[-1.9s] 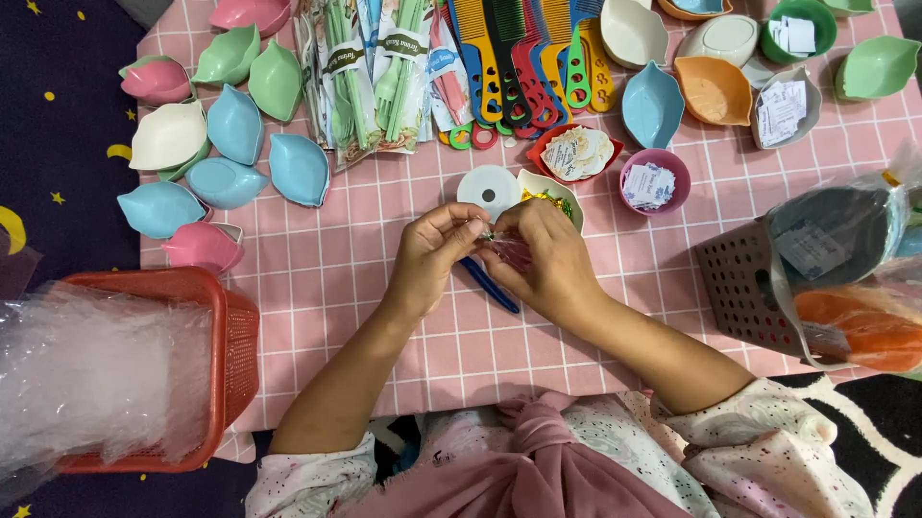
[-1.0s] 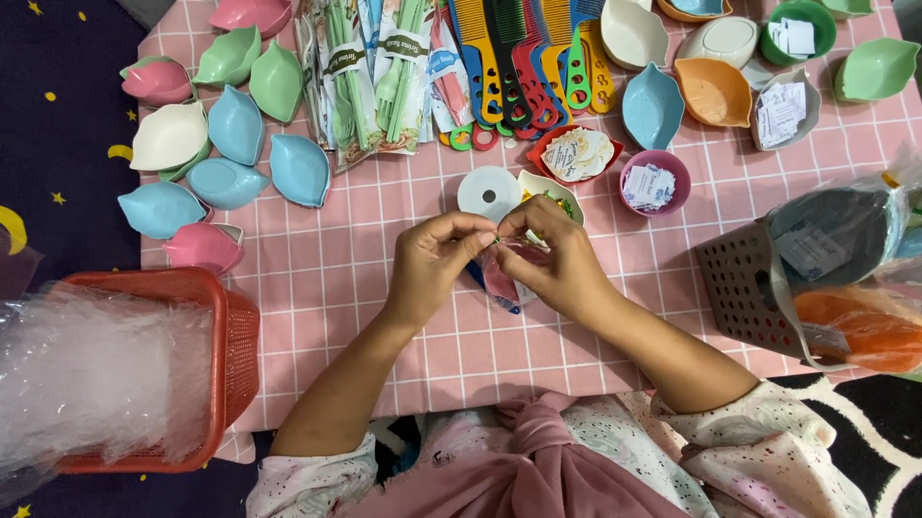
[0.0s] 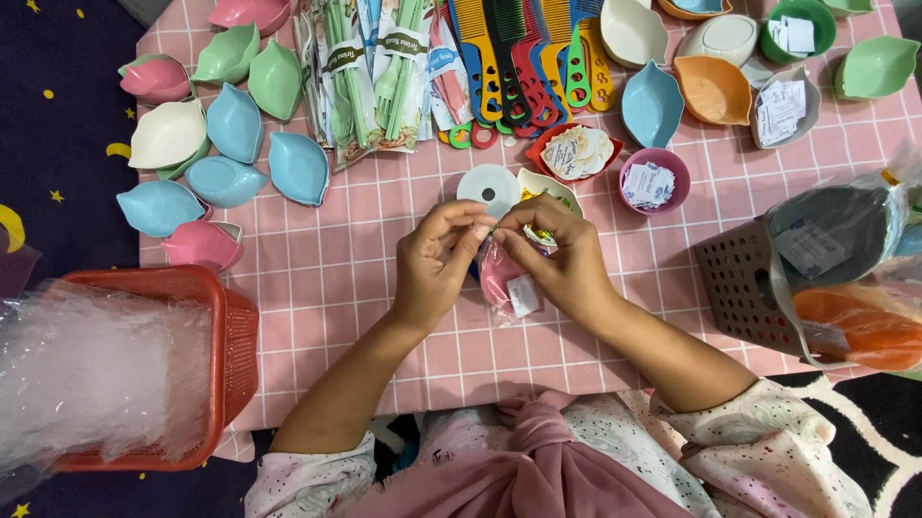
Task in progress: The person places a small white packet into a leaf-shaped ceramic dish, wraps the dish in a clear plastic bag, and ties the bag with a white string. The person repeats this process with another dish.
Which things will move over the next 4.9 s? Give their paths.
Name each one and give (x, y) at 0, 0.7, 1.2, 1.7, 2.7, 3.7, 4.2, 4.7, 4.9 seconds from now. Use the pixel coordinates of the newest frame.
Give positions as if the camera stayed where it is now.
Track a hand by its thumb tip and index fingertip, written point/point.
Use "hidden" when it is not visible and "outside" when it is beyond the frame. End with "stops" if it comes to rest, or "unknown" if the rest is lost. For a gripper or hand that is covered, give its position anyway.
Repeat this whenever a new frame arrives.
left hand: (481, 227)/(485, 206) (490, 229)/(487, 209) (508, 242)/(495, 219) (502, 231)/(505, 222) (513, 246)/(514, 235) (502, 235)/(503, 229) (501, 237)/(504, 232) (507, 240)/(511, 234) (502, 236)/(504, 230)
right hand: (496, 233)/(499, 232) (490, 237)/(493, 232) (504, 233)/(504, 224) (505, 222)/(506, 220) (499, 226)/(506, 225) (511, 220)/(518, 223) (521, 206)/(521, 220) (511, 220)/(519, 221) (515, 218)/(519, 221)

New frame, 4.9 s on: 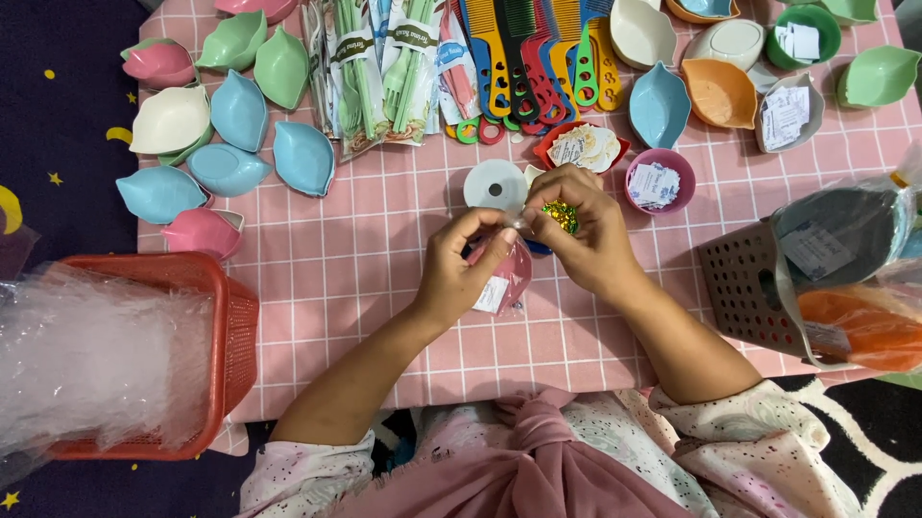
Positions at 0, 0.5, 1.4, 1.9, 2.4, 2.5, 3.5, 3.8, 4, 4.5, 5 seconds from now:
pink leaf dish wrapped in clear bag: (504, 275) (505, 276) (501, 272) (500, 277) (502, 273) (502, 274) (510, 271) (521, 257) (522, 260) (501, 221) (477, 203)
left hand: (511, 231)/(512, 225) (514, 232)/(513, 222) (514, 232)/(509, 220) (523, 238)/(517, 234) (508, 233)/(518, 227) (509, 232)/(519, 228) (512, 240)/(507, 230) (498, 220)/(500, 213) (494, 216)/(500, 212) (447, 191)/(452, 182) (421, 176)/(430, 170)
right hand: (524, 213)/(527, 216) (519, 217)/(520, 217) (527, 219)/(525, 218) (512, 224)/(508, 221) (517, 219)/(514, 218) (517, 219)/(514, 218) (514, 221)/(512, 210) (507, 222)/(512, 220) (507, 223)/(510, 223) (491, 275)/(518, 176) (515, 243)/(532, 151)

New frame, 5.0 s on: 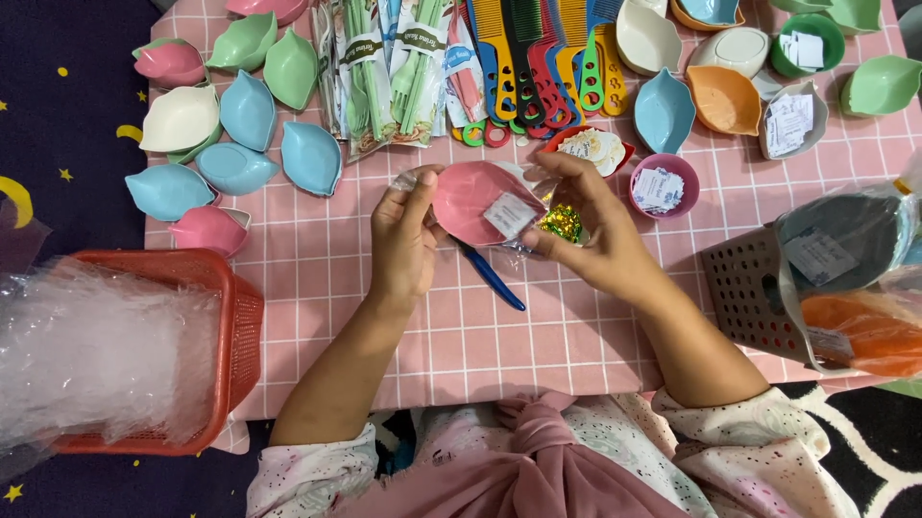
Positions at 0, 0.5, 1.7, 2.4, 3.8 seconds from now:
pink leaf dish wrapped in clear bag: (483, 204) (494, 206) (490, 205) (515, 274) (563, 280)
left hand: (427, 177)/(436, 172) (428, 173)/(454, 163) (416, 172)/(446, 164) (490, 215)/(521, 209) (527, 282)/(549, 260)
right hand: (520, 244)/(538, 154) (550, 194)/(551, 193) (530, 241)/(532, 190) (547, 256)/(546, 230) (606, 269)/(576, 248)

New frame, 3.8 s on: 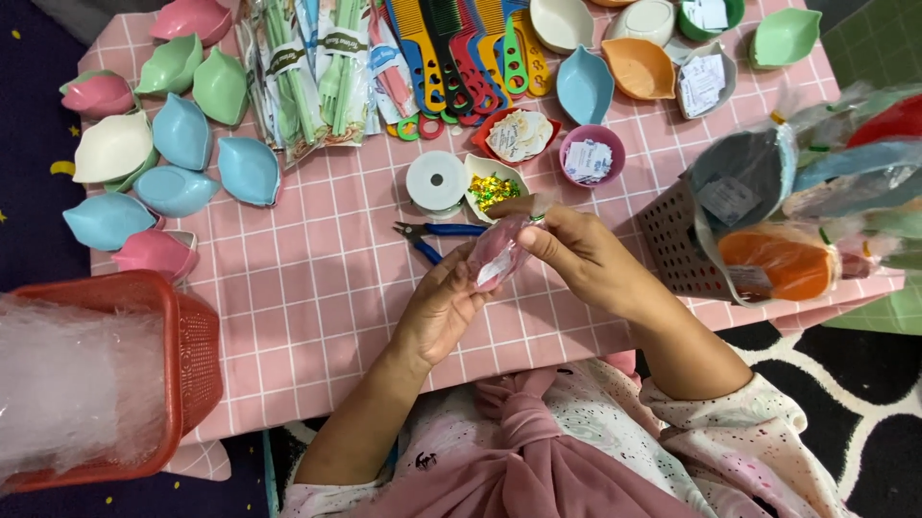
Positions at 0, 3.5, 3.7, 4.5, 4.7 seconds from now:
pink leaf dish wrapped in clear bag: (497, 253) outside stops
left hand: (464, 261)/(489, 239) (231, 264)/(230, 254) (229, 266)/(228, 257) (225, 269)/(222, 258) (232, 265)/(229, 254)
right hand: (523, 233)/(497, 218) outside outside unknown

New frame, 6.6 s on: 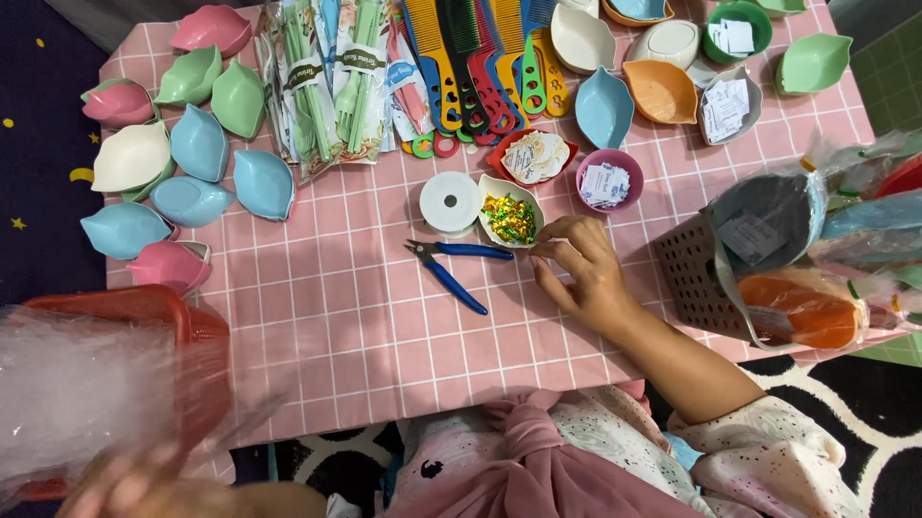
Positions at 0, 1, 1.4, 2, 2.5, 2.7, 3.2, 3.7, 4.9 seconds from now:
white leaf-shaped dish: (131, 157) (131, 157) (131, 157) (131, 157) (131, 157) (131, 157) (131, 157) (148, 165) (133, 90)
clear plastic bag: (230, 410) (364, 283) (355, 294) stops
left hand: (245, 428)/(238, 416) (326, 244)/(325, 234) (281, 232)/(266, 209) (280, 233)/(269, 207) (169, 156)/(117, 169) (164, 153)/(109, 175) (204, 168)/(162, 189) (230, 176)/(167, 177) (170, 106)/(155, 93)
right hand: (536, 258)/(534, 256) (590, 219)/(613, 192) (572, 222)/(571, 220) (567, 226)/(566, 226) (560, 234)/(558, 231) (556, 239)/(553, 235) (550, 243)/(548, 238) stops

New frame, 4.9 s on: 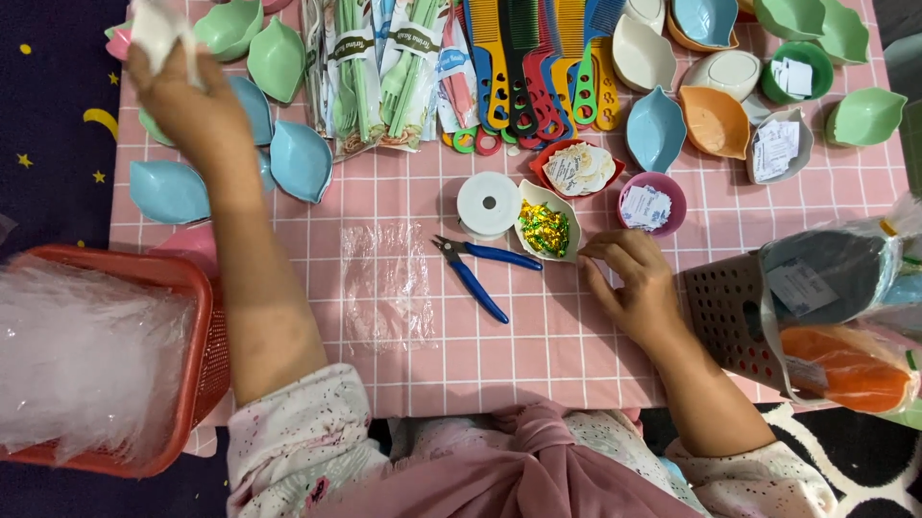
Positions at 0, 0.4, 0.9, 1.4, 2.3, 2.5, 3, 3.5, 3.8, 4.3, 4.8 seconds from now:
white leaf-shaped dish: (163, 32) (497, 210) (591, 265) (635, 235) (607, 260) (603, 281) (558, 298) (521, 334) (519, 327) (499, 330) (479, 310)
clear plastic bag: (388, 285) (388, 285) (388, 285) (388, 285) (414, 317) (453, 321) (527, 327) (525, 339) (521, 333) (502, 331) (483, 313)
left hand: (202, 55)/(186, 39) (491, 238)/(499, 228) (548, 289)/(556, 260) (392, 253)/(410, 225) (395, 278)/(403, 274) (432, 284)/(444, 282) (497, 301)/(506, 302) (491, 292)/(496, 266) (488, 332)/(502, 297) (483, 295)/(498, 280) (461, 277)/(478, 270)
right hand: (584, 259)/(581, 253) (600, 247)/(592, 245) (609, 242)/(614, 233) (675, 219)/(667, 206) (663, 222)/(654, 212) (656, 239)/(651, 227) (576, 241)/(570, 227) (529, 276)/(521, 271) (526, 275)/(520, 262) (563, 218)/(560, 217) (560, 218)/(563, 214)

